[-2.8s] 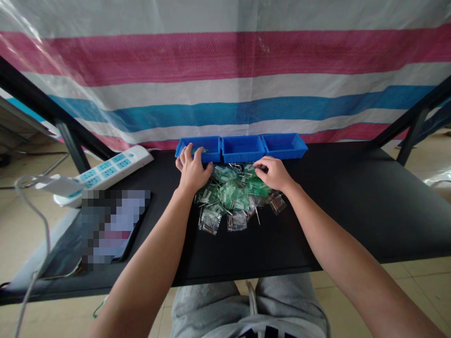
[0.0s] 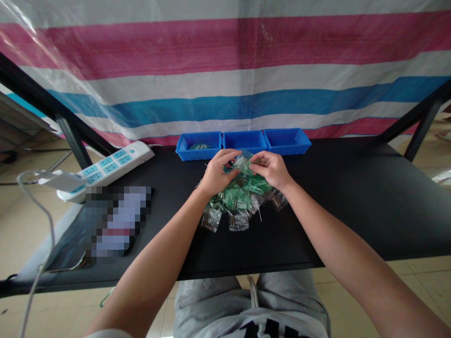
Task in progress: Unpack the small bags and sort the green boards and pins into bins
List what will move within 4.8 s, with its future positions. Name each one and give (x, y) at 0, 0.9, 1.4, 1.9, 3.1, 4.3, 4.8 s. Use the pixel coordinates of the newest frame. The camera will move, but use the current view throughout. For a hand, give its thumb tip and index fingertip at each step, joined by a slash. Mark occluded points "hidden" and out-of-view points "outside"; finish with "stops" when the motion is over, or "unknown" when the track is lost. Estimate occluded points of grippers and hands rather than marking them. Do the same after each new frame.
small clear bag with green board: (244, 163) (204, 139) (199, 147) stops
small clear bag with green board: hidden hidden hidden hidden (242, 178) (243, 168) (241, 165)
left hand: (240, 169)/(243, 158) (206, 146)/(204, 139) (215, 156)/(205, 146) (220, 158)/(218, 151) (238, 176)/(236, 173) (236, 169)/(240, 166) (230, 164)/(238, 163)
right hand: (247, 167)/(251, 164) (245, 169)/(245, 171) (244, 178)/(244, 176) (250, 176)/(252, 176) (249, 178)/(249, 178) (248, 168)/(250, 166) (253, 160)/(247, 159)

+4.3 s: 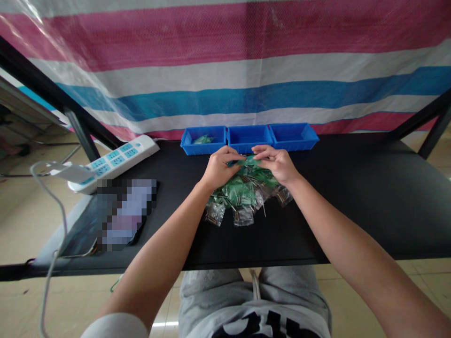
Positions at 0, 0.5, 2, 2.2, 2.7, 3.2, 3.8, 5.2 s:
small clear bag with green board: (248, 162) (246, 159) (222, 137) (211, 130) (205, 135) stops
left hand: (241, 163)/(245, 160) (235, 159)/(243, 158) (223, 146)/(223, 145) (220, 148)/(218, 138) (217, 154)/(205, 130) (228, 157)/(232, 151) (236, 167)/(241, 167) (235, 159)/(238, 160)
right hand: (253, 162)/(255, 160) (258, 154)/(252, 154) (260, 152)/(253, 161) (253, 160)/(252, 166) (254, 165)/(249, 163) (250, 170)/(247, 168) (253, 170)/(254, 174) (260, 150)/(251, 158)

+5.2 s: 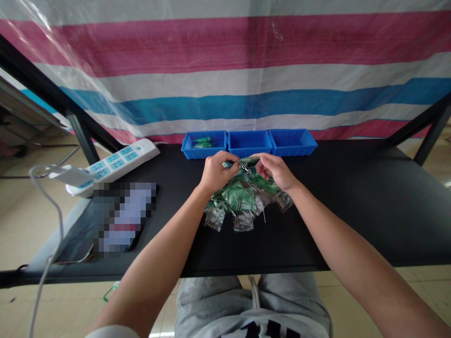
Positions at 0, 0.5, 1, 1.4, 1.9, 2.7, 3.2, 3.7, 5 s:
small clear bag with green board: (247, 162) (246, 164) (249, 160) (251, 162) (240, 152) (205, 139) (213, 143) stops
left hand: (236, 163)/(238, 164) (237, 166)/(238, 172) (242, 166)/(239, 161) (243, 167)/(247, 148) (237, 159)/(240, 152) (217, 162)/(206, 137) (218, 163)/(213, 144) (219, 162)/(214, 142) (240, 162)/(240, 163)
right hand: (260, 156)/(252, 163) (253, 166)/(249, 160) (257, 160)/(252, 165) (252, 162)/(259, 172) (256, 159)/(255, 164) (250, 174)/(251, 176) (255, 174)/(254, 178) (256, 173)/(255, 178) (250, 165)/(251, 165)

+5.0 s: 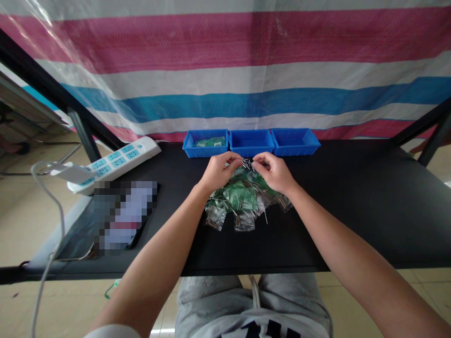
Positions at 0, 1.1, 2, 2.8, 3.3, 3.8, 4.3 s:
thin metal pin: (249, 161) (259, 153) (275, 142) hidden hidden hidden hidden
left hand: (242, 161)/(242, 162) (244, 166)/(243, 157) (241, 171)/(243, 169) (241, 172)/(243, 171) (244, 175)/(245, 170) (237, 170)/(242, 165) (243, 161)/(241, 156)
right hand: (252, 164)/(253, 164) (266, 154)/(266, 159) (280, 147)/(280, 149) (292, 144)/(290, 147) (255, 171)/(254, 170) (252, 175)/(252, 173) (247, 172)/(248, 171)

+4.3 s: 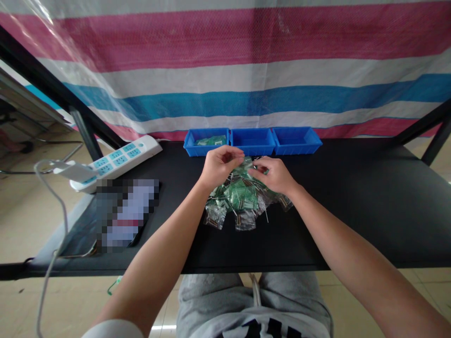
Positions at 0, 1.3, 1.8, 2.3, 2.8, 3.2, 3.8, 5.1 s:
small clear bag with green board: (244, 166) (250, 159) (250, 159) (253, 154) (216, 127) (211, 135) (212, 139) (212, 139)
small clear bag with green board: hidden hidden hidden hidden hidden hidden (252, 176) (250, 164)
left hand: (243, 159)/(241, 155) (236, 161)/(244, 149) (248, 163)/(247, 157) (246, 164)/(250, 159) (223, 162)/(219, 132) (222, 162)/(208, 140) (223, 155)/(211, 138) (250, 164)/(244, 164)
right hand: (248, 171)/(248, 169) (256, 162)/(260, 161) (253, 164)/(257, 162) (259, 156)/(261, 154) (261, 157)/(263, 152) (259, 162)/(259, 157) (252, 183)/(256, 184) (250, 170)/(253, 164)

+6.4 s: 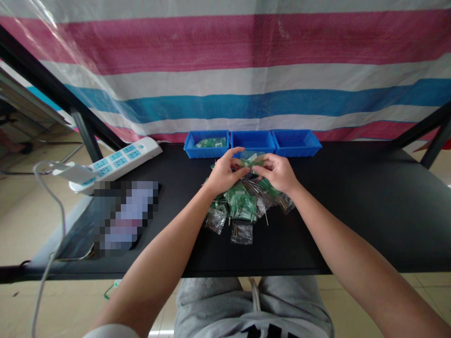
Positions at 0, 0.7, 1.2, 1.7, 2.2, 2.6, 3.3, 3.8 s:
small clear bag with green board: (252, 161) (199, 131) (207, 142) stops
left hand: (249, 170)/(245, 151) (214, 149)/(202, 133) (210, 154)/(196, 140) (208, 152)/(205, 145) (233, 169)/(238, 165) (238, 172)/(247, 170) (240, 169)/(243, 166) (248, 168)/(248, 166)

